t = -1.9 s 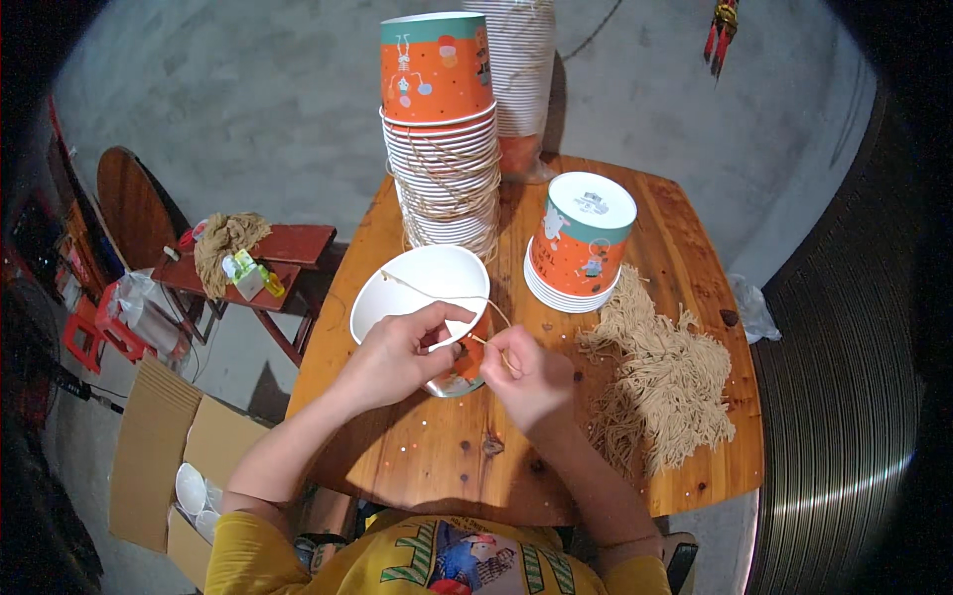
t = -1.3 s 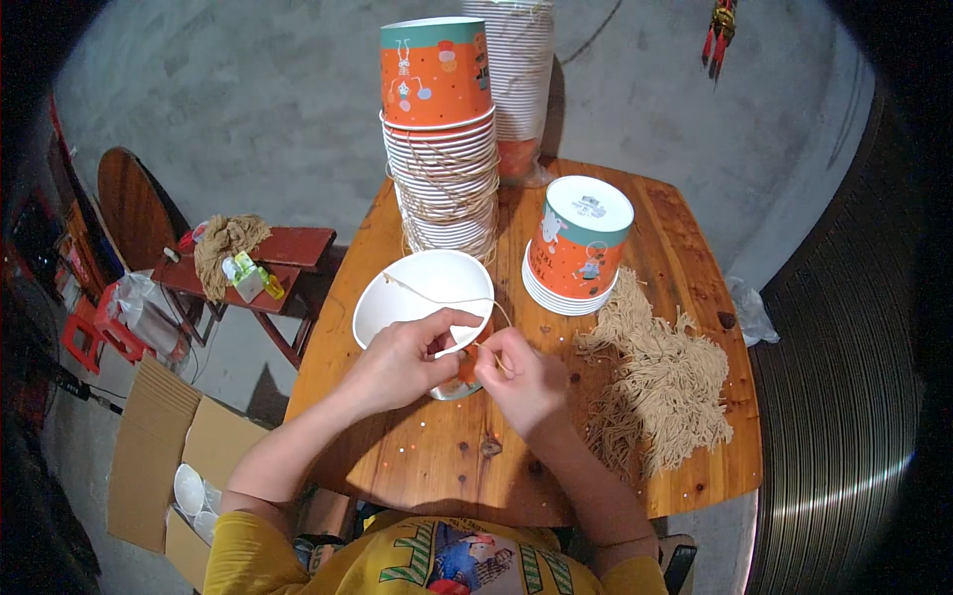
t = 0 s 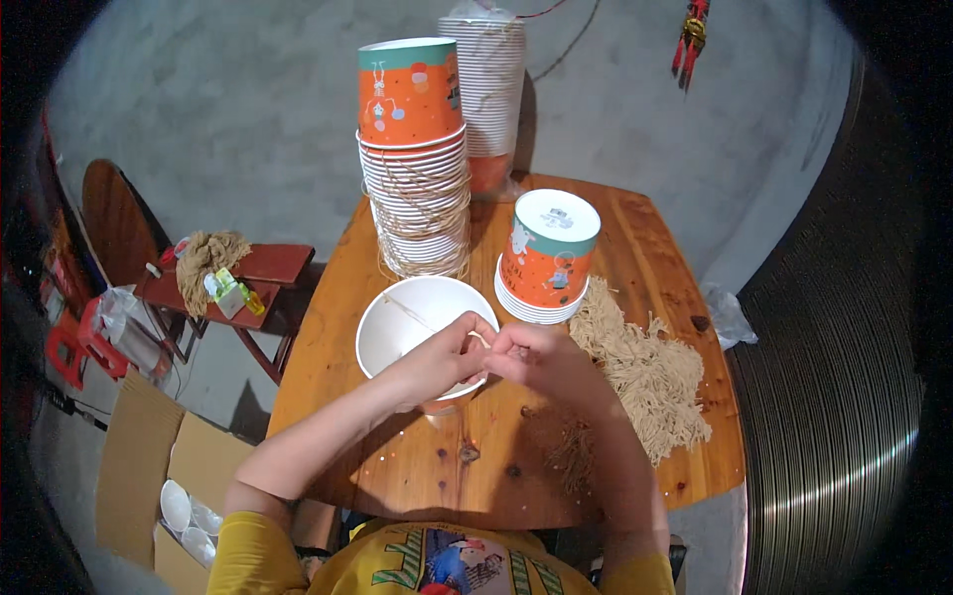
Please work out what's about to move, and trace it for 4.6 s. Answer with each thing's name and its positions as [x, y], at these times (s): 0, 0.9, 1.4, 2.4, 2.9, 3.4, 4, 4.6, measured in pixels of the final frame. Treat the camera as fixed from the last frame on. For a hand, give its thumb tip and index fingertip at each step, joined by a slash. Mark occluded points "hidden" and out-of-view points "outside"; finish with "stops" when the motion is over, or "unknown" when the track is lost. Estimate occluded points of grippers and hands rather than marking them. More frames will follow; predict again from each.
piece of twine: [474, 335] [501, 357] [490, 374] [495, 353] [490, 343] [500, 349] [505, 362] [506, 364]
left hand: [490, 353]/[490, 350] [494, 368]/[497, 369] [495, 370]/[503, 364] [482, 371]/[480, 361] [490, 382]/[495, 374] [493, 385]/[491, 377] [494, 375]/[486, 370] [495, 373]/[494, 363]
right hand: [487, 365]/[497, 362] [504, 377]/[514, 378] [493, 382]/[504, 380] [501, 370]/[512, 375] [503, 371]/[514, 373] [509, 373]/[518, 373] [509, 379]/[524, 384] [513, 373]/[520, 377]

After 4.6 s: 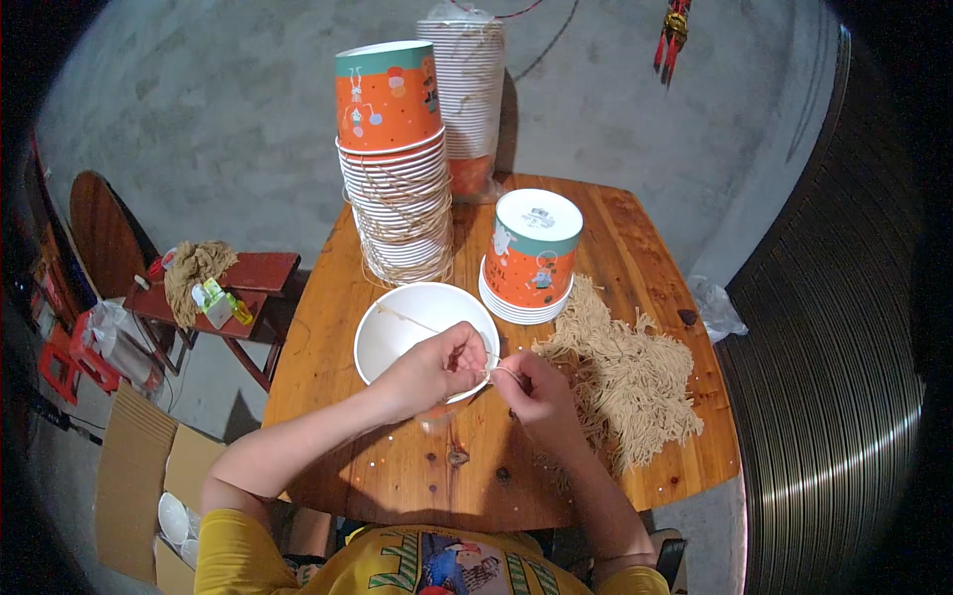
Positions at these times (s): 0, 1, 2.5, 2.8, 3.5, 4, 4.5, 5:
piece of twine: [490, 366] [489, 365] [492, 364] [497, 362] [499, 358] [498, 350] [500, 346] [438, 359]
left hand: [479, 376]/[478, 366] [479, 376]/[480, 360] [488, 374]/[486, 360] [489, 370]/[481, 366] [490, 372]/[483, 370] [483, 370]/[476, 368] [480, 402]/[458, 390] [471, 414]/[467, 399]
right hand: [498, 375]/[505, 379] [495, 374]/[502, 376] [502, 365]/[505, 364] [503, 362]/[505, 362] [508, 358]/[509, 358] [508, 364]/[514, 351] [512, 376]/[515, 366] [466, 379]/[451, 364]

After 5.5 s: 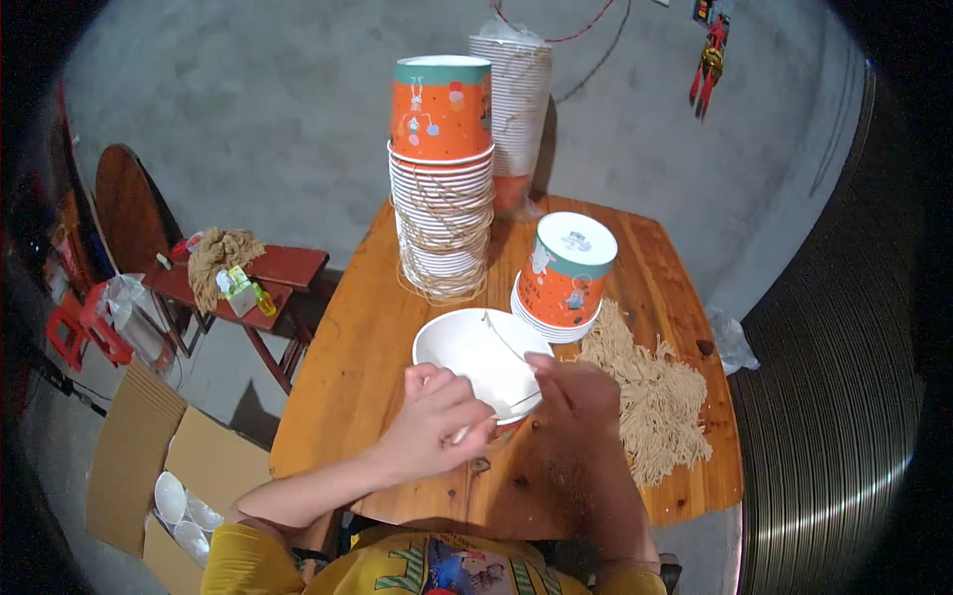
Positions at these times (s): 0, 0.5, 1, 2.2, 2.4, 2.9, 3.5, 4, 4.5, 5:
orange paper bucket with twine handle: [482, 366] [360, 194] [445, 52] [442, 107] stops
orange paper bucket: [566, 271] [566, 271] [566, 271] [551, 255] [559, 257] [655, 244] [648, 297] [672, 310] stops
orange paper bucket: hidden hidden hidden hidden hidden [571, 261] [563, 271] [589, 272] [571, 262] [575, 238]
orange paper bucket: hidden hidden hidden hidden hidden hidden hidden hidden [531, 240] [550, 315]
orange paper bucket with bent rim: hidden hidden hidden hidden hidden hidden hidden hidden [452, 232] [487, 271]
left hand: [485, 421]/[483, 420] [275, 64]/[345, 52] [432, 36]/[408, 11] [501, 302]/[502, 289] [495, 282]/[504, 276] [495, 276]/[501, 271] [486, 268]/[491, 267] [507, 268]/[512, 271] [475, 280]/[471, 276] [482, 349]/[488, 336]
right hand: [540, 375]/[535, 356] [492, 195]/[489, 205] [500, 115]/[486, 127] [561, 237]/[580, 232] [579, 239]/[602, 240] [699, 227]/[703, 242] [677, 320]/[666, 310] [661, 284]/[699, 252] [544, 312]/[588, 241] [584, 276]/[629, 248]

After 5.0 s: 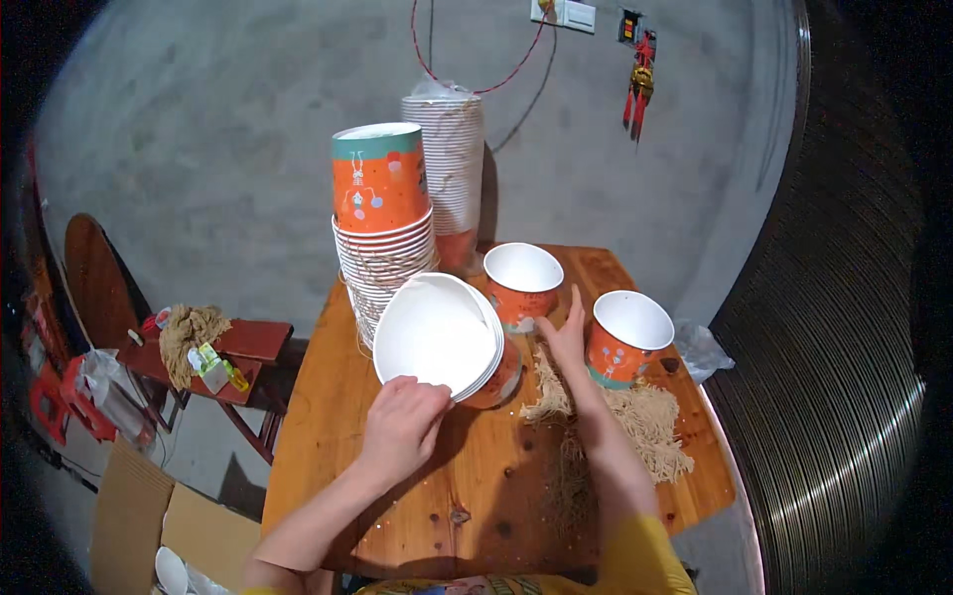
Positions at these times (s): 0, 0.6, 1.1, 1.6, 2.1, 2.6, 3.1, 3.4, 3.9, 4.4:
orange paper bucket: [494, 372] [495, 408] [472, 426] [490, 322] [480, 320] stops
orange paper bucket: hidden hidden [466, 405] [449, 411] [424, 404] [425, 364] stops
orange paper bucket: hidden hidden hidden [417, 366] [432, 360] [457, 462] [487, 462] [523, 386] [558, 359] [552, 360]
orange paper bucket with bent rim: [435, 336] [439, 377] [409, 362] [366, 332] [359, 305] [363, 452] [416, 431] [364, 421] [412, 467] [406, 459]
left hand: [441, 409]/[444, 397] [454, 429]/[454, 425] [422, 411]/[419, 412] [367, 397]/[366, 392] [358, 396]/[367, 379] [405, 555]/[405, 541] [430, 498]/[430, 491] [339, 519]/[343, 510] [395, 532]/[399, 526] [452, 580]/[460, 575]
right hand: [537, 319]/[577, 284] [476, 447]/[509, 352] [459, 445]/[495, 361] [494, 355]/[533, 312] [443, 406]/[484, 333] [419, 506]/[465, 417] [464, 505]/[511, 423] [518, 446]/[571, 386] [561, 401]/[607, 367] [570, 471]/[566, 460]

